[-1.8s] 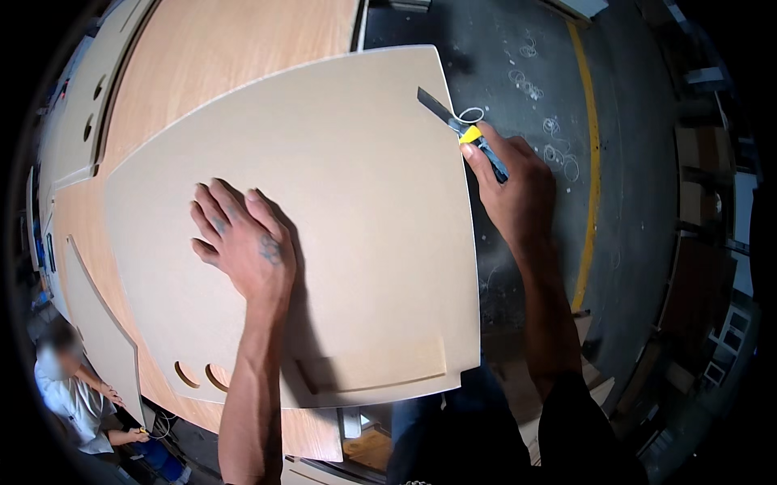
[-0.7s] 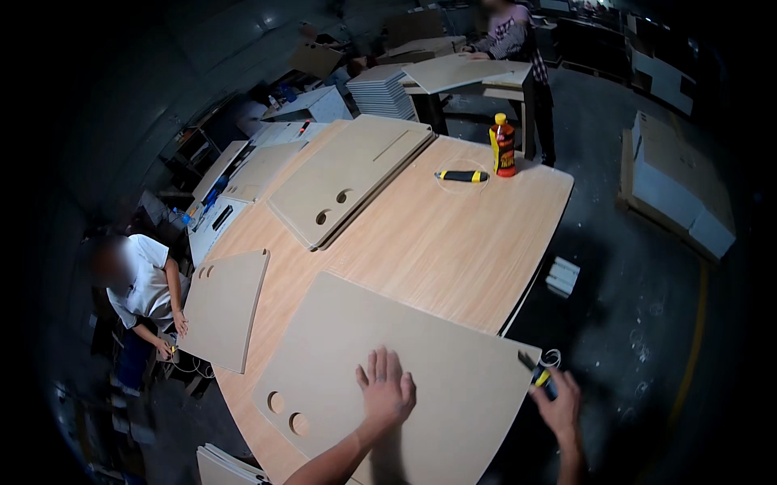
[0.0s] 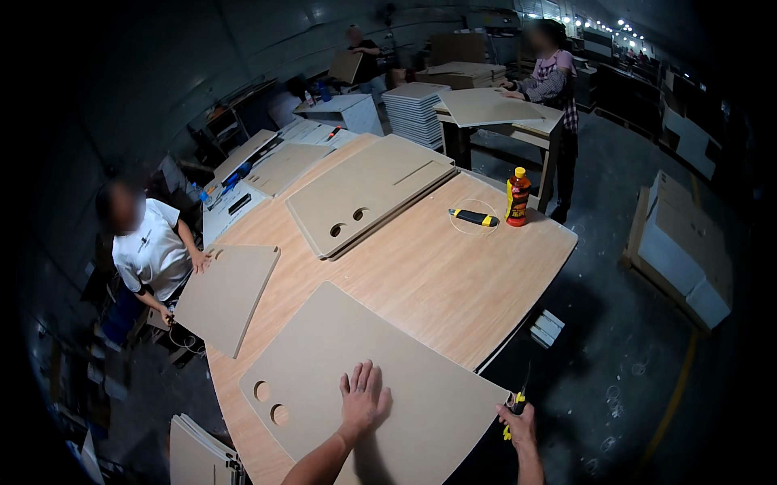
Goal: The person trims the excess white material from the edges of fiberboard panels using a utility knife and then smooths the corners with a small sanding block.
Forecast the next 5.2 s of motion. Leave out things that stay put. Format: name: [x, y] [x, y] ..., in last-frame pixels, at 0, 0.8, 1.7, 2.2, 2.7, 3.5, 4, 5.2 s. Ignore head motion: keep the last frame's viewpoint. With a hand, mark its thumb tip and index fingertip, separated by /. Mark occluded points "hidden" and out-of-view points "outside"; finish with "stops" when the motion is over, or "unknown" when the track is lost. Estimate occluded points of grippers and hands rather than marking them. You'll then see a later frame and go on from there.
fiberboard panel with two round holes: [367, 390] hidden [385, 411] [392, 405] [392, 407] [400, 408] [402, 405] [372, 379]
yellow and black utility knife: [518, 403] [507, 419] [510, 426] [515, 420] [519, 410] [519, 390] [513, 384] [441, 343]
right hand: [497, 408]/[504, 405] [486, 426]/[496, 424] [505, 440]/[522, 422] [514, 433]/[525, 414] [521, 423]/[528, 402] [533, 398]/[525, 378] [529, 386]/[514, 369] [451, 350]/[442, 332]

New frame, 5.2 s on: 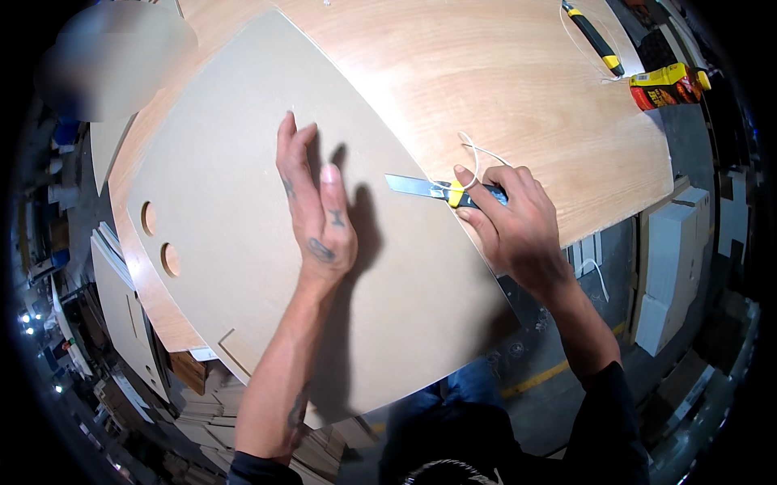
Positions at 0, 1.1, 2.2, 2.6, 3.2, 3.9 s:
fiberboard panel with two round holes: [297, 236] [246, 178] [266, 173] [281, 184] [289, 221] [344, 249]
yellow and black utility knife: [453, 193] [289, 23] [575, 167] [590, 133] [427, 118] [511, 293]
left hand: [328, 167]/[311, 127] [393, 200]/[392, 170] [479, 278]/[457, 225] [411, 285]/[424, 283] [348, 377]/[364, 360] [258, 381]/[272, 375]
right hand: [463, 216]/[464, 174] [304, 27]/[300, 12] [570, 176]/[573, 166] [587, 141]/[586, 140] [408, 131]/[420, 132] [482, 288]/[485, 292]

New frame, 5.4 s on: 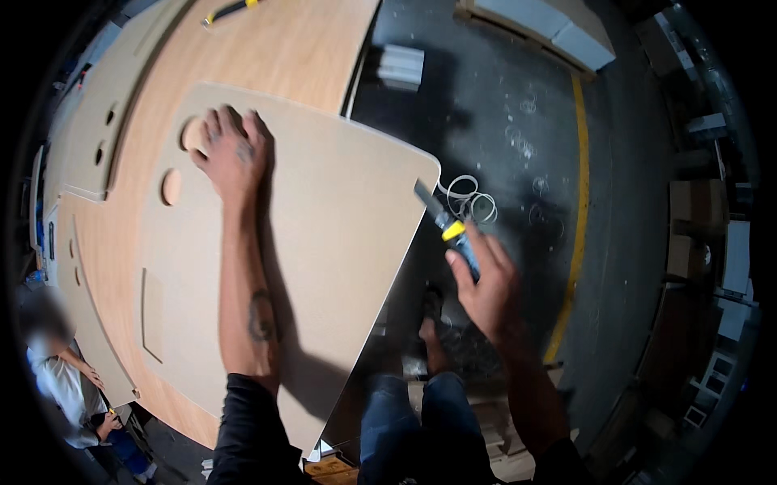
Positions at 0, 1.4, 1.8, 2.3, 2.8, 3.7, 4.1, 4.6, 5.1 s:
fiberboard panel with two round holes: [279, 242] [290, 237] [294, 236] [307, 234] [305, 223] [254, 199] [229, 197] [223, 208] [234, 193]
yellow and black utility knife: [450, 227] [476, 203] [476, 192] [473, 174] [447, 154] [318, 90] [272, 76] [244, 64] [231, 67]
left hand: [254, 117]/[227, 107] [257, 113]/[226, 108] [257, 114]/[226, 108] [246, 117]/[222, 111] [231, 127]/[219, 116] [244, 138]/[227, 117] [250, 141]/[233, 118] [261, 144]/[241, 121] [268, 131]/[241, 116]
right hand: [458, 257]/[473, 224] [480, 225]/[491, 193] [488, 210]/[487, 178] [484, 188]/[479, 154] [461, 165]/[449, 133] [336, 96]/[319, 74] [287, 75]/[276, 63] [257, 60]/[244, 54] [243, 55]/[226, 58]

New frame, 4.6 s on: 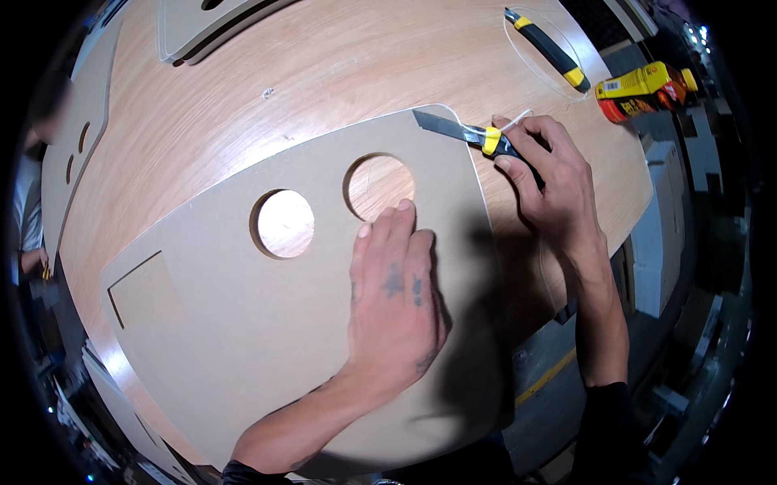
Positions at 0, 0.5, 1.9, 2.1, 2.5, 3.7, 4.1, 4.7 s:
fiberboard panel with two round holes: [316, 315] [345, 315] [346, 335] [335, 323] [331, 318] [335, 308] [334, 303] [332, 296]
yellow and black utility knife: [488, 139] [471, 115] [477, 129] [485, 128] [498, 137] [480, 122] [472, 118] [465, 107]
left hand: [418, 283]/[427, 234] [439, 281]/[433, 227] [551, 432]/[532, 417] [346, 357]/[300, 338] [202, 258]/[168, 270] [202, 268]/[170, 274] stops
right hand: [506, 160]/[502, 129] [495, 122]/[477, 94] [506, 142]/[487, 105] [509, 142]/[490, 103] [519, 153]/[500, 111] [504, 132]/[473, 95] [498, 125]/[464, 90] [495, 110]/[449, 80]

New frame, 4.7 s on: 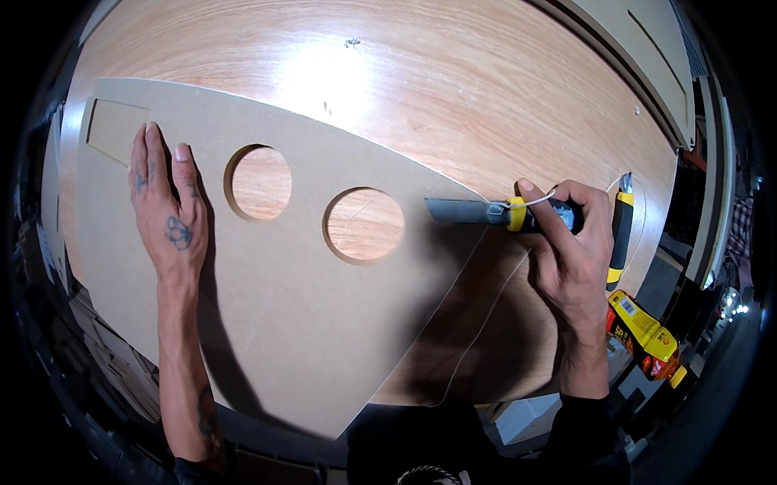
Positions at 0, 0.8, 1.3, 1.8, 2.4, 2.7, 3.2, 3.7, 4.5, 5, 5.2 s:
fiberboard panel with two round holes: [267, 261] [266, 259] [262, 260] [257, 262] [256, 263] [260, 261] [259, 260] [249, 254] [159, 222] [141, 227] [147, 224]
yellow and black utility knife: [512, 213] [527, 210] [521, 225] [520, 213] [500, 201] [520, 213] [502, 198] [457, 172] [295, 82] [203, 70] [178, 65]
left hand: [181, 149]/[153, 127] [183, 148]/[152, 126] [177, 149]/[151, 128] [176, 150]/[150, 129] [178, 151]/[151, 130] [178, 151]/[152, 130] [181, 151]/[153, 130] [186, 153]/[157, 129] [196, 171]/[171, 149] [206, 175]/[182, 155] [214, 174]/[182, 152]
right hand: [532, 236]/[525, 186] [538, 228]/[540, 183] [544, 236]/[535, 196] [551, 230]/[538, 187] [533, 218]/[517, 175] [547, 226]/[532, 187] [537, 212]/[515, 171] [487, 189]/[461, 138] [326, 96]/[293, 52] [228, 71]/[201, 45] [197, 66]/[176, 46]

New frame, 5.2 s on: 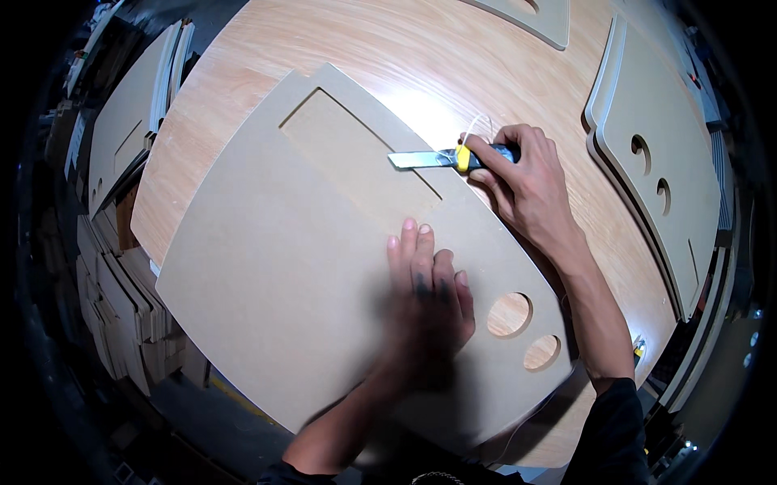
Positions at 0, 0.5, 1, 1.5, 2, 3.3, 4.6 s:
fiberboard panel with two round holes: [346, 276] [334, 281] [309, 296] [379, 313] [386, 316] [367, 309] outside
yellow and black utility knife: [459, 158] [383, 88] [344, 38] [646, 448] outside [466, 438] outside
left hand: [456, 278]/[447, 250] [464, 282]/[453, 255] [471, 273]/[451, 234] [464, 253]/[457, 203] [541, 328]/[555, 288] [275, 151]/[258, 133] unknown
right hand: [477, 176]/[470, 141] [402, 98]/[393, 76] [365, 43]/[370, 29] [635, 463]/[644, 428] outside [462, 430]/[465, 426] outside

